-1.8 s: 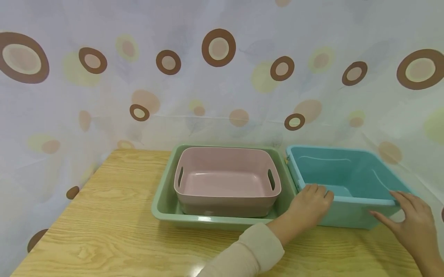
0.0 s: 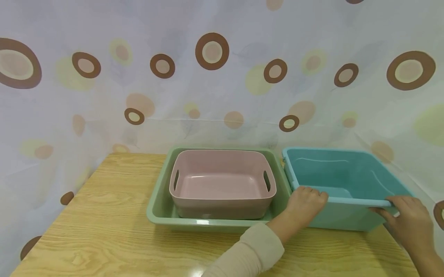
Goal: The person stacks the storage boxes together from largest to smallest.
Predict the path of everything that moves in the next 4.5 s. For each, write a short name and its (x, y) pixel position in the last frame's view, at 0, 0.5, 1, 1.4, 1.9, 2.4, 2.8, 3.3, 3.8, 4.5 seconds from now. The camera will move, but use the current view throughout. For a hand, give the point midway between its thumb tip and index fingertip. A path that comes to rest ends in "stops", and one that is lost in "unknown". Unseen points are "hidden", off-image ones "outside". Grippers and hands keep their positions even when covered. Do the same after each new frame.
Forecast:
turquoise plastic storage box: (343, 189) (353, 185) (361, 179) (365, 178) (369, 172) (366, 167) (359, 164) (340, 160) (327, 158) (306, 157)
left hand: (317, 199) (318, 194) (324, 187) (327, 183) (331, 176) (330, 168) (322, 164) (305, 158) (292, 155) (273, 153)
right hand: (380, 204) (392, 201) (401, 197) (406, 196) unknown

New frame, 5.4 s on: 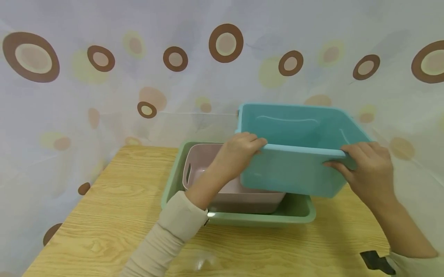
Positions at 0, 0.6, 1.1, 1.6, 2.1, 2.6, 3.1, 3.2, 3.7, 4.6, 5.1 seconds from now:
turquoise plastic storage box: (300, 149) (284, 144) (271, 140) (258, 139) (250, 141) (248, 146) (246, 150) (246, 150) (244, 153) (241, 158) (240, 159)
left hand: (266, 147) (253, 146) (242, 145) (229, 145) (221, 146) (218, 150) (216, 155) (216, 155) (216, 161) (215, 169) (213, 172)
right hand: (335, 158) (320, 156) (311, 154) (297, 151) (289, 151) (285, 156) (281, 160) (281, 161) (279, 166) (273, 175) (271, 177)

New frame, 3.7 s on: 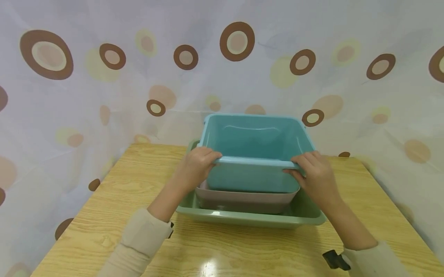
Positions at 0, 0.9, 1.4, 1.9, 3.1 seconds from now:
left hand: (226, 161) (225, 169) (224, 172) (222, 173) unknown
right hand: (291, 167) (285, 175) (283, 178) (281, 180) unknown

